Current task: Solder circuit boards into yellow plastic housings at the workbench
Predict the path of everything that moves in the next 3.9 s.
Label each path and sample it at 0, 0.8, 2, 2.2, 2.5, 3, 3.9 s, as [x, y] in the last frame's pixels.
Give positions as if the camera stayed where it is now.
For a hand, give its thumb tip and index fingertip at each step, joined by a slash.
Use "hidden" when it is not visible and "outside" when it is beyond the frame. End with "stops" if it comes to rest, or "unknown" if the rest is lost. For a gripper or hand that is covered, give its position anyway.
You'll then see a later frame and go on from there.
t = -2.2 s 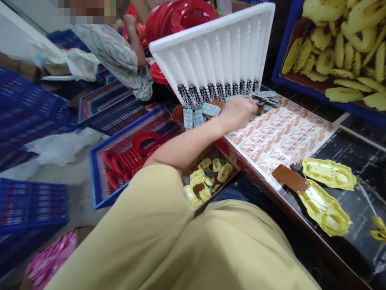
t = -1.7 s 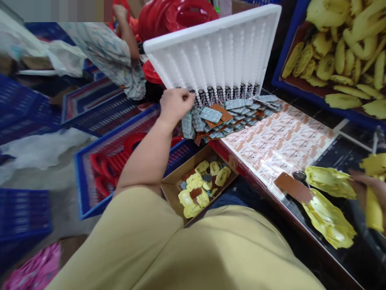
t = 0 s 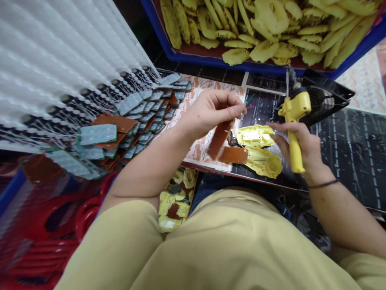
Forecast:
yellow soldering gun: [294, 114] [331, 161] [295, 174] [307, 174] [310, 167] [303, 165] [308, 164]
left hand: [250, 110]/[240, 114] [250, 137]/[253, 139] [251, 140]/[251, 142] stops
right hand: [268, 139]/[268, 132] [308, 183]/[336, 159] [293, 183]/[294, 182] [300, 183]/[302, 181] [303, 175]/[326, 160] [298, 173]/[312, 159] [302, 173]/[313, 175]

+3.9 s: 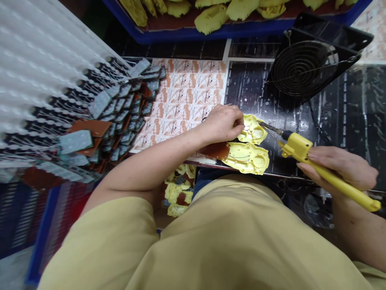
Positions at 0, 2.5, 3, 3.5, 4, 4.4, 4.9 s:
yellow soldering gun: [302, 151] hidden hidden [314, 137] [298, 133] [312, 137] [288, 133]
bunch of yellow plastic housings: hidden hidden outside [215, 86] [209, 89] [201, 78] [193, 80]
left hand: [238, 126]/[240, 128] outside outside [200, 121]/[210, 113] [231, 119]/[224, 83] [212, 101]/[213, 62] [235, 127]/[250, 98]

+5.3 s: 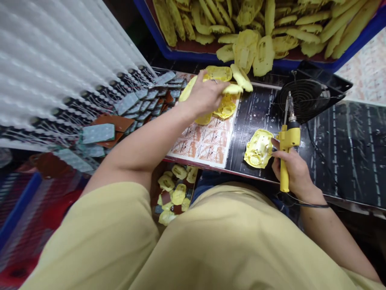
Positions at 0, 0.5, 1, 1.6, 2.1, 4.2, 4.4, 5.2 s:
yellow soldering gun: [287, 143] [283, 152] [282, 152] [288, 154] [294, 155] hidden [275, 148] [286, 152]
brown wired circuit board: hidden hidden hidden hidden hidden [93, 127] [188, 145] [254, 159]
yellow plastic housing: [259, 149] [261, 147] [266, 154] [264, 160] [262, 162] hidden [252, 160] [252, 160]
yellow plastic housing: [230, 89] [234, 134] [241, 138] stops
yellow plastic housing: [204, 107] [204, 107] [204, 107] [213, 125] [230, 120] [231, 116] stops
left hand: [225, 93]/[228, 86] [241, 116]/[243, 112] [240, 154]/[242, 137] [206, 136]/[216, 127] [231, 134]/[239, 122] [53, 125]/[64, 120] [169, 139]/[172, 134] [259, 150]/[252, 148]
right hand: [276, 159]/[269, 157] [265, 163]/[266, 165] [258, 173]/[267, 163] [275, 166]/[271, 166] [275, 172]/[274, 165] unknown

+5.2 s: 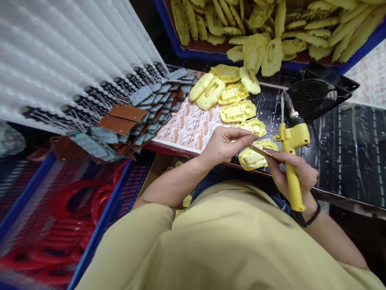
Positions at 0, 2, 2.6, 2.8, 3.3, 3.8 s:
yellow soldering gun: [292, 143] [346, 175] [298, 175] [299, 173] [298, 171] [309, 172]
brown wired circuit board: [261, 151] hidden hidden hidden [229, 168] [229, 168]
left hand: [267, 140]/[259, 141] [248, 150]/[248, 152] stops
right hand: [263, 158]/[266, 156] [332, 190]/[343, 174] [292, 183]/[299, 185] [302, 185]/[301, 182] [305, 183]/[302, 181] [308, 181]/[314, 168]

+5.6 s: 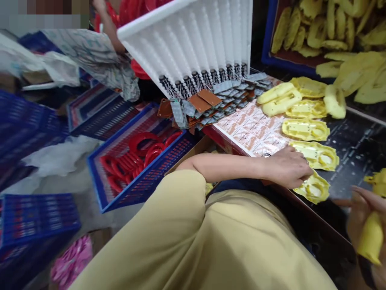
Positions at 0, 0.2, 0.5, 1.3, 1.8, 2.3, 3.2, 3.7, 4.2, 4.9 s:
yellow soldering gun: hidden hidden [346, 171] [340, 159] [374, 165] [367, 146] [371, 230] [361, 220] [356, 218] [381, 226]
brown wired circuit board: hidden hidden hidden [265, 143] [333, 165] [273, 138] hidden hidden hidden hidden
yellow plastic housing: [315, 155] [315, 155] [315, 155] [315, 155] [315, 155] [314, 154] [323, 168] stops
left hand: [303, 179]/[298, 182] [282, 150]/[278, 152] [178, 86]/[174, 92] [273, 99]/[262, 121] [317, 156]/[317, 148] [321, 131]/[314, 133] [306, 158]/[305, 164] stops

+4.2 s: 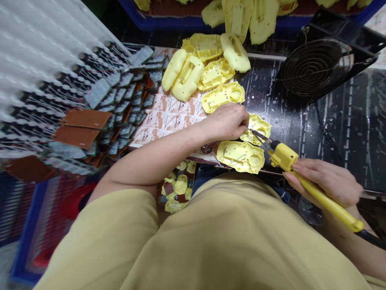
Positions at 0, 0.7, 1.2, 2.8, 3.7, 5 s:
yellow soldering gun: [288, 161] [302, 159] [294, 155] [256, 88] [267, 92] [289, 99]
brown wired circuit board: hidden hidden hidden hidden outside [232, 151]
yellow plastic housing: [223, 97] [223, 97] [223, 97] [232, 102] [238, 102] [233, 103]
left hand: [241, 128]/[244, 132] [241, 127]/[244, 131] [240, 126]/[243, 128] [110, 117]/[131, 112] outside/[17, 86] [258, 126]/[243, 127]
right hand: [284, 173]/[288, 174] [296, 172]/[301, 169] [289, 165]/[297, 170] [241, 112]/[245, 105] [254, 117]/[251, 103] [242, 136]/[253, 122]

